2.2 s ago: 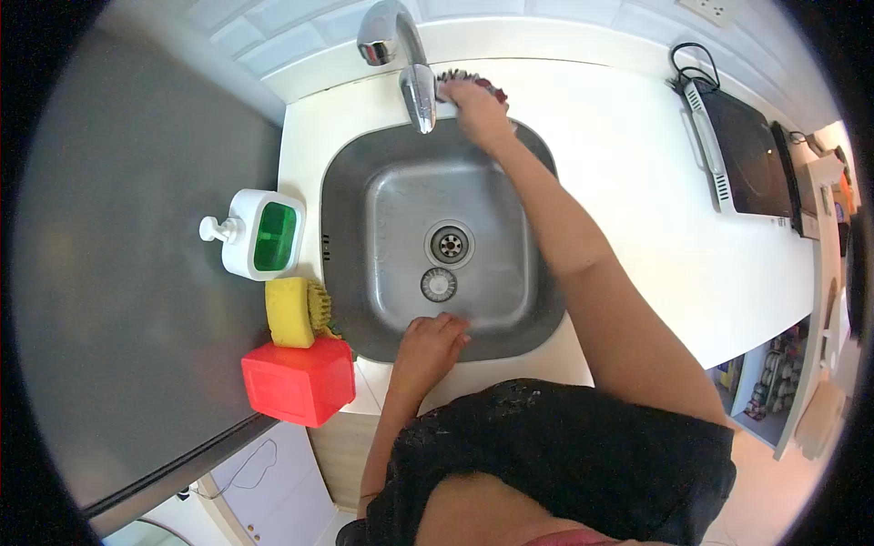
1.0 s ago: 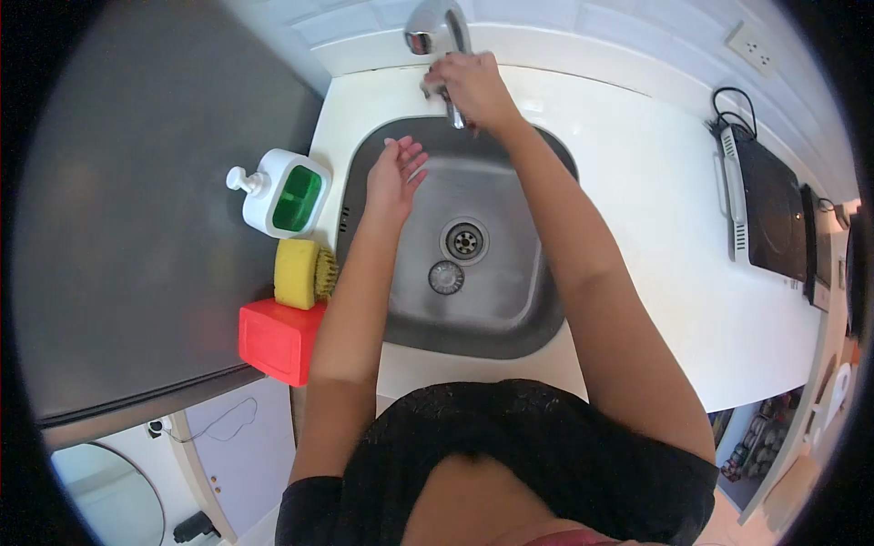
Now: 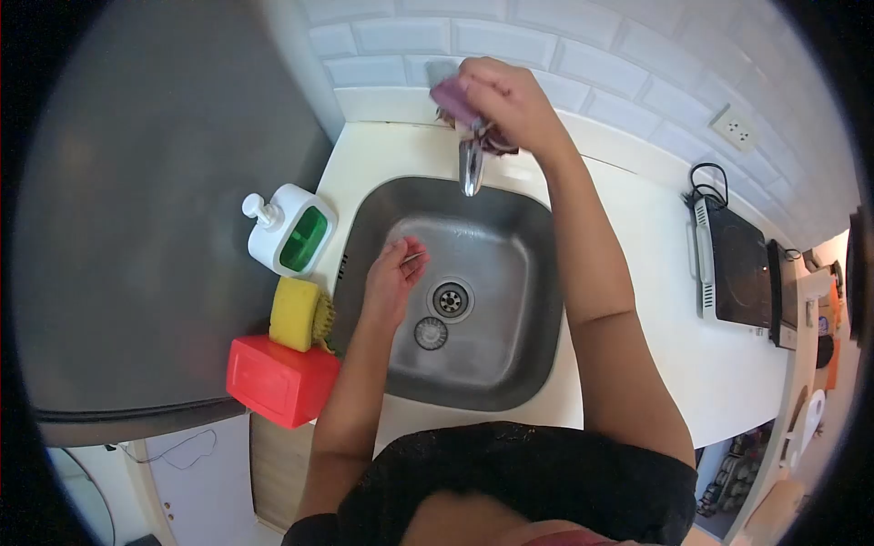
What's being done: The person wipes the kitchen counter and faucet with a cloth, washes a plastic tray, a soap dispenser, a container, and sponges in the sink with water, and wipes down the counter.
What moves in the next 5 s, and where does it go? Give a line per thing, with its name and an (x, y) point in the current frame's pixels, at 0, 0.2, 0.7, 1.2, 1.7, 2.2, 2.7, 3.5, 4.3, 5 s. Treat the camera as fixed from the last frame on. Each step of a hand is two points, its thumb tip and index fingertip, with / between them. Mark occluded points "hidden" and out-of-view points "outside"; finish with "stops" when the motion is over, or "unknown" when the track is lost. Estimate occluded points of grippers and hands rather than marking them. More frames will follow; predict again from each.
multicolored cleaning cloth: (462, 106) (436, 284) (541, 187) (457, 224) (633, 289) (679, 249) (539, 226) (554, 339) (533, 424) (533, 438)
left hand: (400, 241)/(413, 239) (430, 221)/(440, 214) (462, 177)/(463, 176) (436, 193)/(439, 192) (419, 260)/(429, 254) (406, 294)/(417, 290) (418, 302)/(425, 299) (435, 369)/(446, 364) (488, 454)/(493, 436) (704, 483)/(708, 481)
right hand: (462, 79)/(455, 93) (428, 262)/(453, 247) (550, 161)/(538, 160) (477, 224)/(463, 213) (659, 289)/(654, 266) (672, 257)/(686, 246) (555, 250)/(548, 229) (553, 379)/(544, 369) (508, 492)/(503, 478) (698, 524)/(701, 514)

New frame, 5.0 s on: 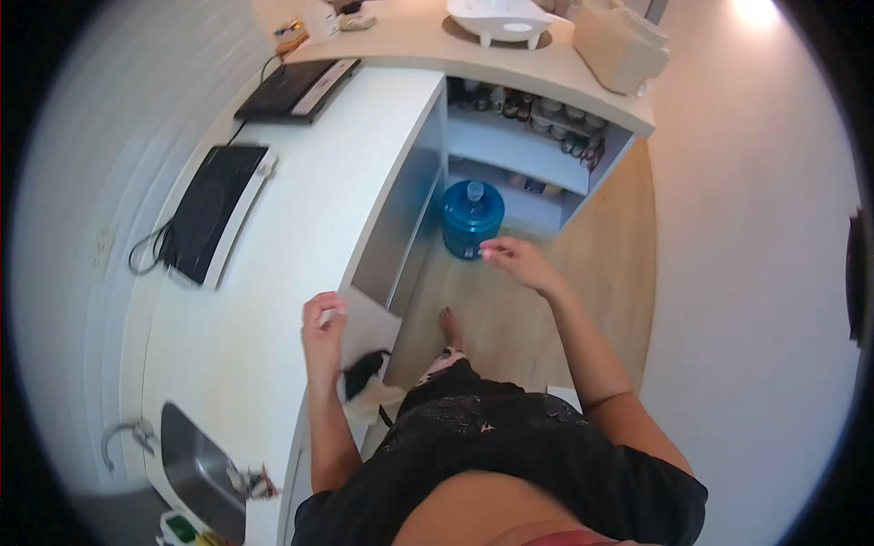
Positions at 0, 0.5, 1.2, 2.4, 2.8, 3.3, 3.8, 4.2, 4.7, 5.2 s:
white oval plastic drain tray: (500, 18) (500, 18) (484, 10) (172, 409) (131, 403) (150, 362) (174, 387) (182, 373) (178, 377) (181, 368)
left hand: (338, 312)/(338, 303) (476, 140)/(480, 139) (485, 123)/(484, 126) (300, 544)/(290, 528) (216, 514)/(211, 502) (166, 482)/(160, 443) (146, 471)/(136, 449) (156, 449)/(150, 428) (160, 437)/(154, 421) (165, 434)/(160, 419)
right hand: (486, 260)/(484, 244) (542, 19)/(533, 41) (540, 33)/(534, 26) (228, 353)/(226, 385) (174, 368)/(173, 376) (112, 282)/(115, 271) (109, 320)/(109, 299) (135, 297)/(136, 287) (141, 333)/(136, 338) (166, 404)/(166, 401)

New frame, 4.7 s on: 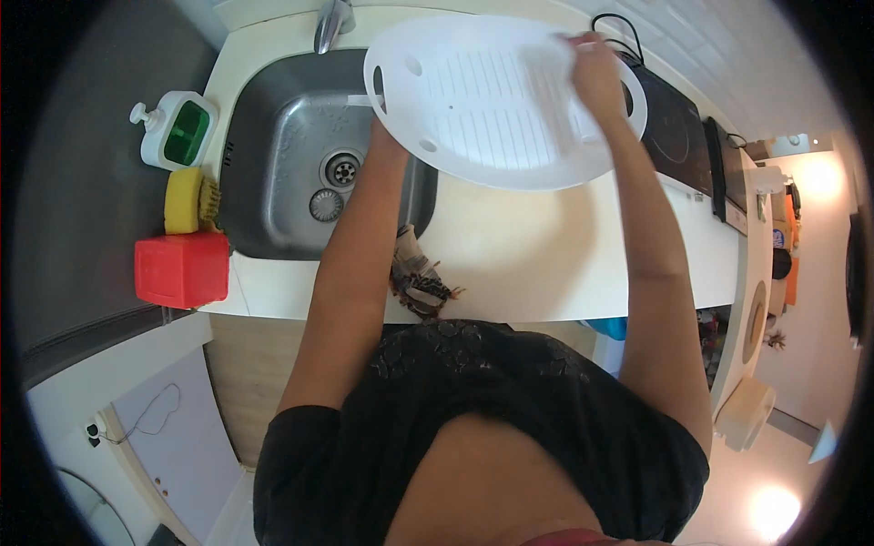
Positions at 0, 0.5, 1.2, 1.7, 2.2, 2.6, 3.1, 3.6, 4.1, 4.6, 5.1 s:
white oval plastic drain tray: (503, 102) (508, 101) (508, 110) (512, 110) (530, 101) (538, 63) (535, 66) (545, 70) (524, 54) stops
left hand: (395, 76)/(414, 57) (388, 77)/(408, 61) (385, 79)/(411, 60) (394, 95)/(427, 80) (424, 56)/(454, 44) (457, 15)/(474, 16) (403, 73)/(410, 72) (391, 88)/(395, 89) (303, 148)/(313, 143) (323, 101)/(328, 103) (385, 60)/(396, 66)
right hand: (578, 57)/(562, 40) (456, 82)/(453, 76) (495, 165)/(477, 168) (297, 149)/(306, 128) (554, 193)/(557, 155) (558, 136)/(563, 104) (558, 139)/(564, 109) (556, 143)/(566, 110) (399, 155)/(407, 160) (367, 139)/(379, 138) (402, 89)/(431, 63)

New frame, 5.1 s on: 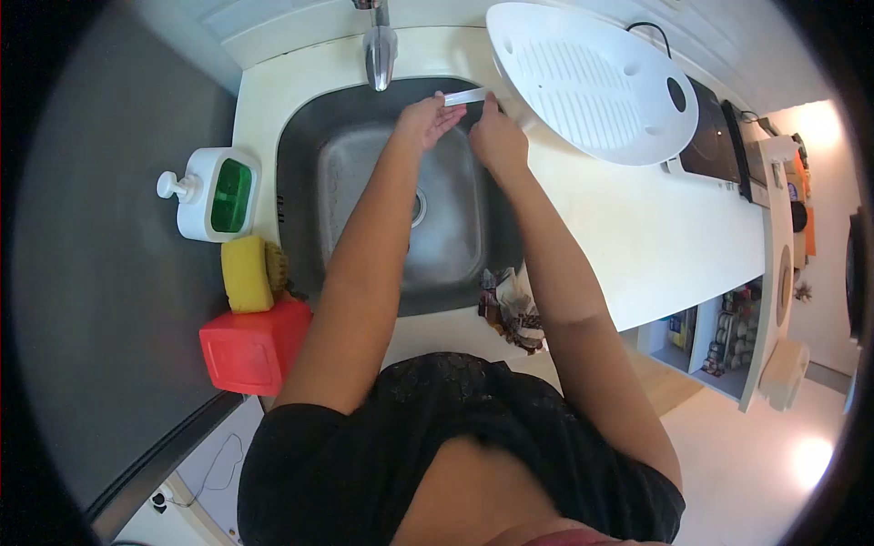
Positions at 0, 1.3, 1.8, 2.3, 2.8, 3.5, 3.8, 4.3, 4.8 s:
multicolored cleaning cloth: (509, 311) (509, 311) (509, 311) (509, 311) (509, 311) (509, 311) (509, 311) (509, 311) (483, 241)
left hand: (443, 91)/(454, 96) (436, 98)/(448, 100) (373, 100)/(382, 96) (387, 118)/(389, 111) (394, 209)/(383, 188) (368, 248)/(367, 237) (214, 199)/(183, 195) (203, 206)/(170, 195) (228, 207)/(177, 169)
right hand: (474, 125)/(497, 94) (447, 108)/(440, 102) (382, 65)/(375, 80) (366, 97)/(366, 101) (382, 78)/(386, 91) (314, 183)/(304, 159) (312, 191)/(308, 164) (531, 286)/(540, 271) (512, 235)/(508, 230)

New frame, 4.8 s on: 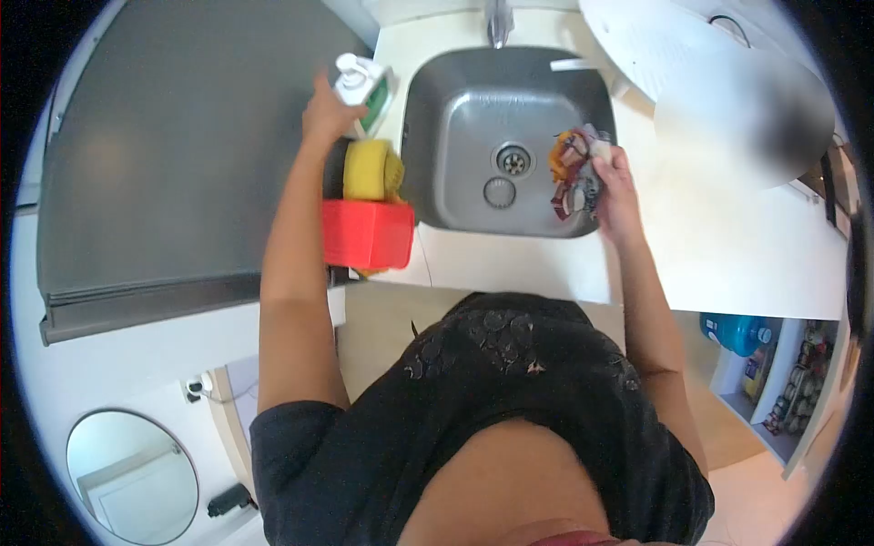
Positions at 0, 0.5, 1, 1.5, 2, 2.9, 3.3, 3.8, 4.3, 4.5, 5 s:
multicolored cleaning cloth: (576, 172) (503, 75) (536, 102) (482, 141) (534, 98) (520, 114) (493, 135) (535, 168) (593, 133) (594, 103) (592, 41)
white and green soap dispenser: (363, 96) (459, 114) (471, 98) (485, 91) (471, 108) (448, 66) (471, 51) (527, 72) (538, 74) (537, 41) outside
left hand: (363, 109)/(323, 75) (460, 129)/(448, 80) (470, 112)/(430, 49) (484, 122)/(428, 56) (463, 84)/(449, 69) (382, 52)/(389, 47) (404, 34)/(408, 33) (518, 61)/outside (519, 94)/(520, 27) (516, 64)/outside (423, 119)/(421, 61)
right hand: (598, 157)/(595, 153) (501, 81)/(498, 58) (547, 109)/(553, 88) (499, 140)/(485, 115) (501, 92)/(516, 54) (479, 144)/(461, 118) (547, 68)/(519, 53) (531, 111)/(527, 106) (565, 106)/(574, 56) (579, 69)/(574, 21) outside

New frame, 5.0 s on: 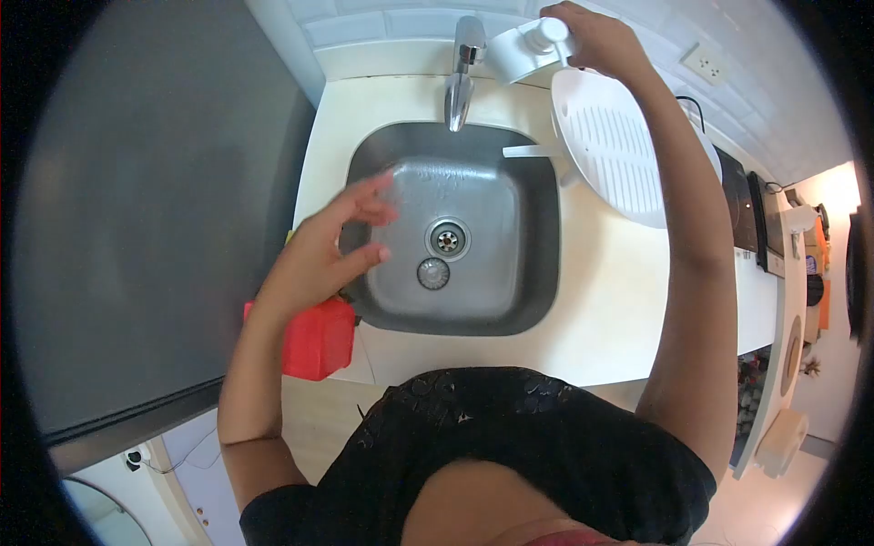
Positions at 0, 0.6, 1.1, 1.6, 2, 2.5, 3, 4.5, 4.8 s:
multicolored cleaning cloth: (561, 137) (558, 73) (570, 85) (638, 210) (633, 205) (632, 207) (630, 209) (384, 371) (410, 375)
white and green soap dispenser: (529, 51) (507, 73) (514, 73) (515, 88) (514, 93) stops
red plastic container: (314, 339) (314, 339) (314, 339) (314, 339) (314, 339) (314, 339) (314, 339) (297, 341) (334, 364)
left hand: (388, 255)/(390, 180) (481, 104)/(466, 70) (503, 81)/(496, 50) (498, 83)/(505, 58) (495, 89)/(511, 63) (497, 91)/(507, 62) (495, 87)/(514, 52) (273, 381)/(240, 356) (313, 406)/(269, 362)
right hand: (571, 58)/(549, 21) (540, 75)/(512, 45) (552, 74)/(552, 42) (586, 165)/(588, 169) (574, 156)/(583, 159) (578, 156)/(582, 160) (572, 158)/(582, 158) (327, 374)/(317, 307) (378, 391)/(334, 325)

